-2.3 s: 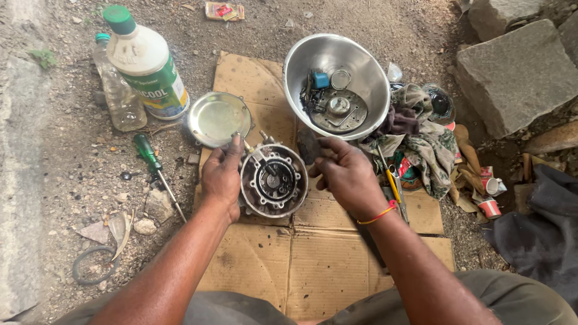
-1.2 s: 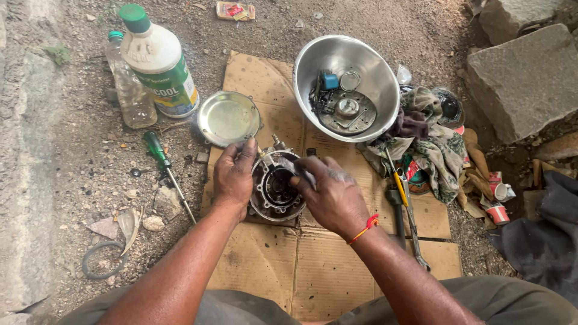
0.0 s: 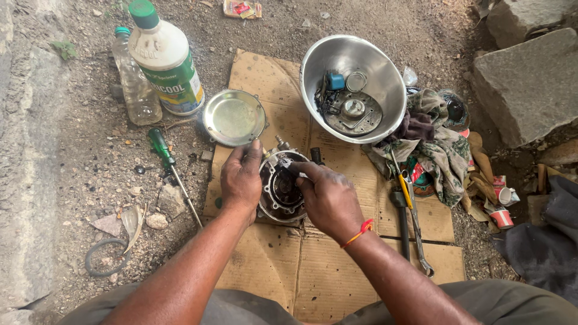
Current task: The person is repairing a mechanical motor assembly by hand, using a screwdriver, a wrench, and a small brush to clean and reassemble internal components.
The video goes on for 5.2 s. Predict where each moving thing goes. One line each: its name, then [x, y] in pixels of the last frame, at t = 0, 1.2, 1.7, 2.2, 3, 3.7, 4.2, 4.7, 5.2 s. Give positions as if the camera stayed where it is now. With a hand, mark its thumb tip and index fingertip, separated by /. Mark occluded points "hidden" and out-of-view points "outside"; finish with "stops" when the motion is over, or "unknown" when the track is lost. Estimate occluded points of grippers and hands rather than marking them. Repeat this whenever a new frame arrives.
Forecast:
round metal motor housing: [285, 187] [281, 191] [281, 189] [278, 187] [280, 187] [280, 190] [279, 187] [277, 187] [276, 179]
long flat metal scraper blade: [341, 206] [352, 206] [349, 196] [368, 194] [398, 191] [357, 179] [366, 161] [406, 183] [386, 189]
left hand: [256, 140]/[263, 145] [263, 140]/[270, 150] [249, 142]/[256, 140] [246, 142]/[255, 139] [263, 137]/[254, 141] [263, 139]/[265, 147] [260, 140]/[264, 148] [268, 135]/[260, 133] [273, 126]/[263, 127]
right hand: [301, 178]/[297, 166] [308, 181]/[302, 170] [307, 170]/[300, 157] [306, 67]/[292, 56] [328, 186]/[324, 170] [306, 178]/[301, 167] [317, 160]/[316, 148] [343, 163]/[335, 142] [323, 189]/[301, 173]

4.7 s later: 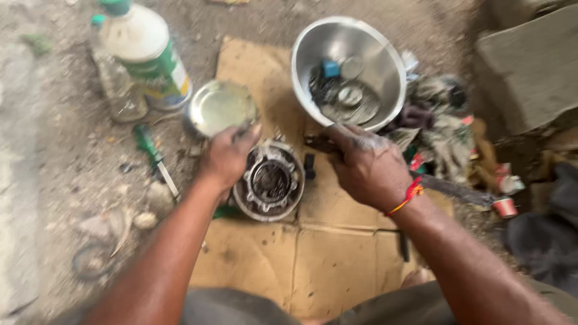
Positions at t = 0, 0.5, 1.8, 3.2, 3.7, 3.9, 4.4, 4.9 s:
round metal motor housing: [269, 181] [266, 173] [266, 172] [270, 166] [266, 167] [266, 166] [273, 168] [271, 172]
long flat metal scraper blade: [400, 174] [380, 181] [362, 192] [357, 195] [358, 182] [353, 176] [361, 181] [348, 201]
left hand: [257, 127]/[250, 125] [260, 118]/[251, 119] [253, 122]/[240, 122] [244, 119]/[238, 120] [246, 124]/[239, 125] [246, 120]/[242, 120] [263, 129]/[248, 120] [256, 133]/[247, 126]
right hand: [334, 154]/[326, 133] [314, 182]/[291, 166] [302, 188]/[285, 173] [300, 194]/[275, 167] [293, 174]/[278, 161] [296, 177]/[279, 173] [296, 189]/[267, 168] [286, 192]/[276, 175]

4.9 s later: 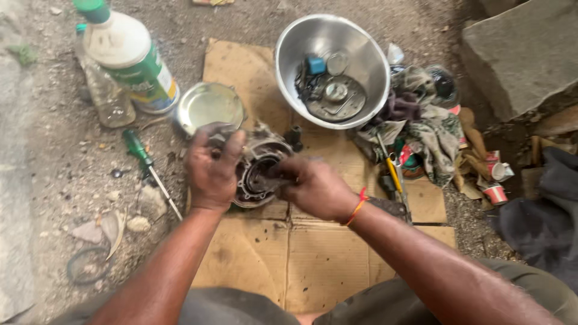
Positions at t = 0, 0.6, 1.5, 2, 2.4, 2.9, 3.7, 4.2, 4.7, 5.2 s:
round metal motor housing: [260, 170] [265, 164] [254, 159] [260, 183] [263, 181] [262, 183] [265, 191] stops
long flat metal scraper blade: [338, 196] [333, 206] [340, 208] [358, 180] [350, 183] [328, 191] [328, 187] [314, 213] [324, 225] [333, 229]
left hand: [243, 131]/[235, 124] [264, 141]/[243, 126] [219, 117]/[214, 125] [241, 130]/[245, 136] [245, 136]/[244, 140] [246, 136]/[242, 138] [251, 148]/[239, 141] [272, 147]/[271, 151] [202, 109]/[201, 111] [81, 138]/[64, 125]
right hand: [275, 189]/[265, 172] [288, 195]/[282, 188] [295, 155]/[288, 151] [286, 188]/[282, 177] [279, 181]/[276, 174] [277, 177]/[269, 167] [299, 146]/[295, 143] [280, 160]/[276, 163] [270, 186]/[268, 187] [290, 178]/[284, 179]

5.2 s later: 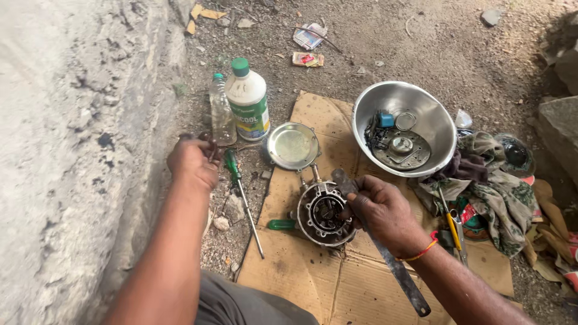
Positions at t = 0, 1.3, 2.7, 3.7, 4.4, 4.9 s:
round metal motor housing: [327, 214] [327, 214] [321, 188] [318, 184] [319, 190] [325, 198]
long flat metal scraper blade: [380, 242] [421, 204] [407, 187] [406, 184] [423, 201] [391, 235]
left hand: [207, 142]/[197, 133] [253, 139]/[255, 140] [313, 161]/[309, 166] [315, 153]/[311, 159] [335, 160]/[323, 165] [344, 169]/[332, 164]
right hand: [349, 193]/[344, 194] [364, 183]/[368, 181] [358, 179]/[358, 177] [349, 178]/[349, 174] [359, 192]/[347, 185] [347, 214]/[346, 211]

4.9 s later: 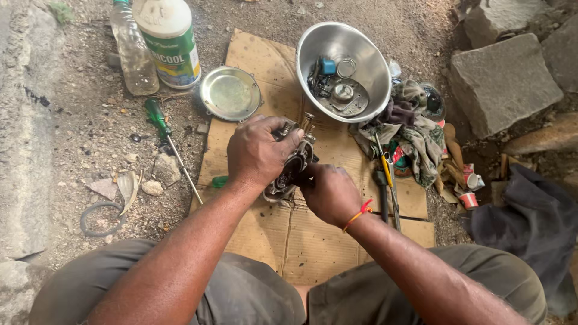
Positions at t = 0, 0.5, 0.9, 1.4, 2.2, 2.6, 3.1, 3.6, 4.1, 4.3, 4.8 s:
round metal motor housing: [287, 168] [285, 162] [289, 162] [287, 162] [283, 165] [285, 166] [282, 163] [284, 166] [283, 160] stops
long flat metal scraper blade: [348, 200] [383, 178] [365, 202] [369, 197] [362, 196] [359, 200] [356, 193] [358, 159] [367, 184] [370, 183] [388, 169]
left hand: [302, 134]/[287, 128] [293, 119]/[279, 125] [303, 125]/[287, 129] [285, 119]/[271, 130] [284, 123]/[271, 127] [285, 123]/[274, 127] [276, 120]/[265, 128] [287, 126]/[276, 128] [275, 120]/[266, 127] [272, 114]/[264, 122] [273, 113]/[261, 115]
right hand: [304, 182]/[301, 179] [318, 164]/[305, 156] [311, 175]/[303, 170] [313, 173]/[302, 165] [303, 184]/[296, 175] [300, 180]/[300, 173] [314, 179]/[309, 173] [310, 184]/[305, 186] [309, 185]/[304, 179] [314, 178]/[312, 173] [321, 179]/[319, 174]

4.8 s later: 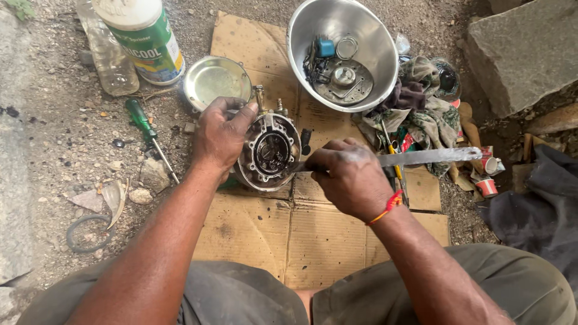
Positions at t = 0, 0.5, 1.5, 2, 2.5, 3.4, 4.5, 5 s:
round metal motor housing: [268, 152] [273, 155] [274, 160] [274, 162] [282, 156] [281, 150] [265, 143] [272, 148]
long flat metal scraper blade: [387, 161] [391, 150] [341, 163] [328, 183] [314, 195] [334, 163] [365, 171] [362, 182]
left hand: [257, 104]/[246, 105] [280, 114]/[261, 101] [281, 125]/[255, 108] [271, 114]/[259, 105] [279, 118]/[271, 115] [268, 111]/[265, 122] [249, 94]/[246, 107] [276, 107]/[265, 118]
right hand: [313, 174]/[311, 169] [315, 176]/[309, 172] [307, 141]/[302, 143] [319, 134]/[315, 143] [312, 136]/[303, 143] [321, 137]/[316, 115] [311, 149]/[303, 137] [294, 165]/[286, 159]

